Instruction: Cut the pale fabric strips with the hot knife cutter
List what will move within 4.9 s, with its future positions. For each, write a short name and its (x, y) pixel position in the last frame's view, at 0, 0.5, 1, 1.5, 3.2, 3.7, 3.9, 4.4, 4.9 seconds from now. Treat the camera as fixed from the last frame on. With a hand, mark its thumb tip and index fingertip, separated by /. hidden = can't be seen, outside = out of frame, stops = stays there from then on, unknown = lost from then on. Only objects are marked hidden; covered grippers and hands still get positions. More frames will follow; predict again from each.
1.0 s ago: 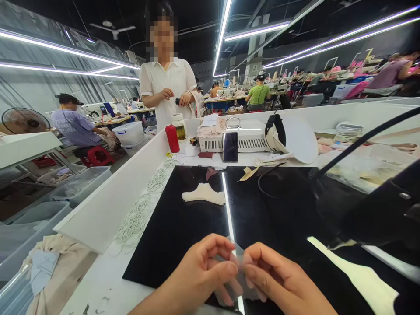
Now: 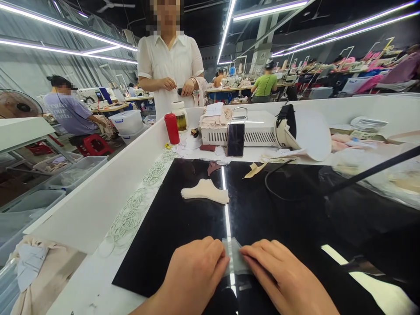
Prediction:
black hot knife cutter: (397, 251) (397, 251) (397, 251) (397, 251) (397, 251) outside outside (406, 226) (349, 214)
translucent pale fabric piece: (234, 257) (233, 258) (233, 258) (231, 259) (252, 263) (254, 272) (255, 275) (257, 284) (259, 283)
left hand: (220, 254)/(219, 264) (220, 256)/(219, 265) (218, 256)/(218, 265) (220, 252)/(219, 263) (235, 277)/(237, 261) unknown
right hand: (251, 259)/(240, 257) (250, 259)/(240, 260) (250, 258)/(240, 260) (249, 261)/(240, 262) (304, 273)/(291, 269) (407, 234)/outside (392, 220)/(396, 197) (345, 238)/(343, 204) (293, 225)/(299, 200)

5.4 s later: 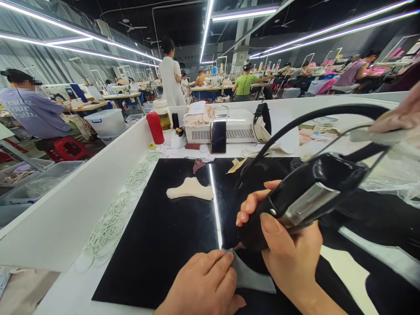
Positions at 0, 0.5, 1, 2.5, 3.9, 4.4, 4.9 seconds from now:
black hot knife cutter: (303, 198) (297, 199) (292, 198) (402, 243) (389, 228) (389, 235) (382, 224)
translucent pale fabric piece: (243, 271) (242, 272) (242, 272) (238, 260) (235, 262) stops
left hand: (249, 297)/(233, 272) (249, 294)/(234, 273) (248, 297)/(234, 272) (268, 310)/(258, 282) outside/(264, 285) stops
right hand: (262, 208)/(268, 192) (258, 213)/(263, 191) (252, 212)/(258, 191) (376, 275)/(349, 224) (354, 252)/(347, 213) (353, 262)/(339, 217) (348, 248)/(341, 212)

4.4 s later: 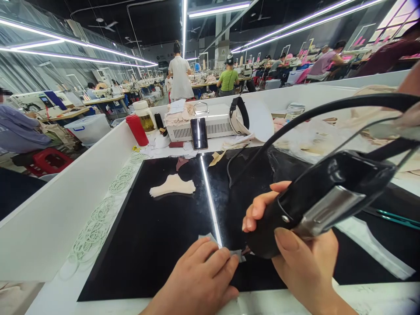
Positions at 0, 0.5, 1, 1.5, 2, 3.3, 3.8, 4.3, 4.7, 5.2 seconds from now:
black hot knife cutter: (318, 201) (314, 196) (316, 198) (311, 197) (322, 207) (280, 207) (242, 199) (228, 198) (220, 209) (233, 208)
translucent pale fabric piece: (215, 244) (213, 245) (217, 243) (216, 241) (215, 242) (217, 243) (205, 247) (203, 253) (200, 256) (197, 253)
left hand: (243, 287)/(238, 258) (243, 290)/(238, 260) (245, 288)/(242, 260) (242, 283)/(241, 258) (241, 284)/(240, 259) (216, 269)/(214, 246) (185, 271)/(189, 249) (190, 261)/(192, 261) (189, 261)/(194, 260) (182, 265)/(188, 261)
right hand: (274, 223)/(274, 192) (274, 214)/(276, 188) (273, 215)/(276, 189) (271, 212)/(275, 189) (278, 220)/(279, 193) (238, 223)/(246, 201) (206, 218)/(220, 193) (193, 219)/(209, 194) (188, 228)/(202, 202) (199, 230)/(213, 201)

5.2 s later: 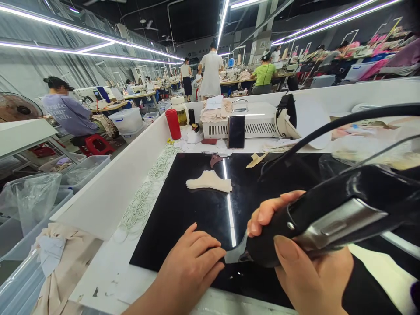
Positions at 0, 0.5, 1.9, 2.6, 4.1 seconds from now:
black hot knife cutter: (328, 214) (318, 212) (346, 217) (349, 209) hidden
translucent pale fabric piece: (239, 252) (242, 262) (246, 262) (254, 260) (260, 262)
left hand: (223, 260)/(227, 257) (230, 274)/(232, 264) (225, 272)/(232, 271) (242, 284)/(255, 244) (253, 299)/(260, 248)
right hand: (273, 230)/(287, 202) (266, 228)/(278, 201) (290, 225)/(298, 200) (300, 218)/(308, 195) unknown

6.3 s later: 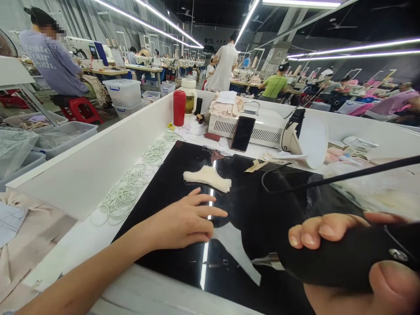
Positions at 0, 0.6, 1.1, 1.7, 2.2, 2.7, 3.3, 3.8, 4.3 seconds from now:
black hot knife cutter: hidden outside (390, 220) (351, 214) (362, 227) (400, 252) outside (406, 250) (374, 231)
translucent pale fabric piece: (231, 242) (230, 239) (229, 244) (225, 247) (227, 250) (231, 250) (232, 249) (234, 225) (242, 246)
left hand: (208, 235)/(207, 242) (214, 224)/(220, 230) (234, 279)/(242, 238) (227, 280)/(238, 237) (230, 285)/(247, 237) (241, 282)/(252, 242) (238, 277)/(249, 243) (230, 248)/(239, 235) (242, 254)/(243, 258)

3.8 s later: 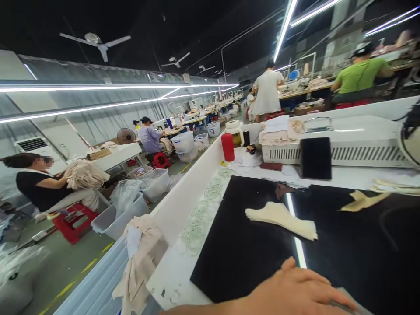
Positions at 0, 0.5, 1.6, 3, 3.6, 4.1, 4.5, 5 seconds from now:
translucent pale fabric piece: (351, 302) outside outside outside outside outside outside outside

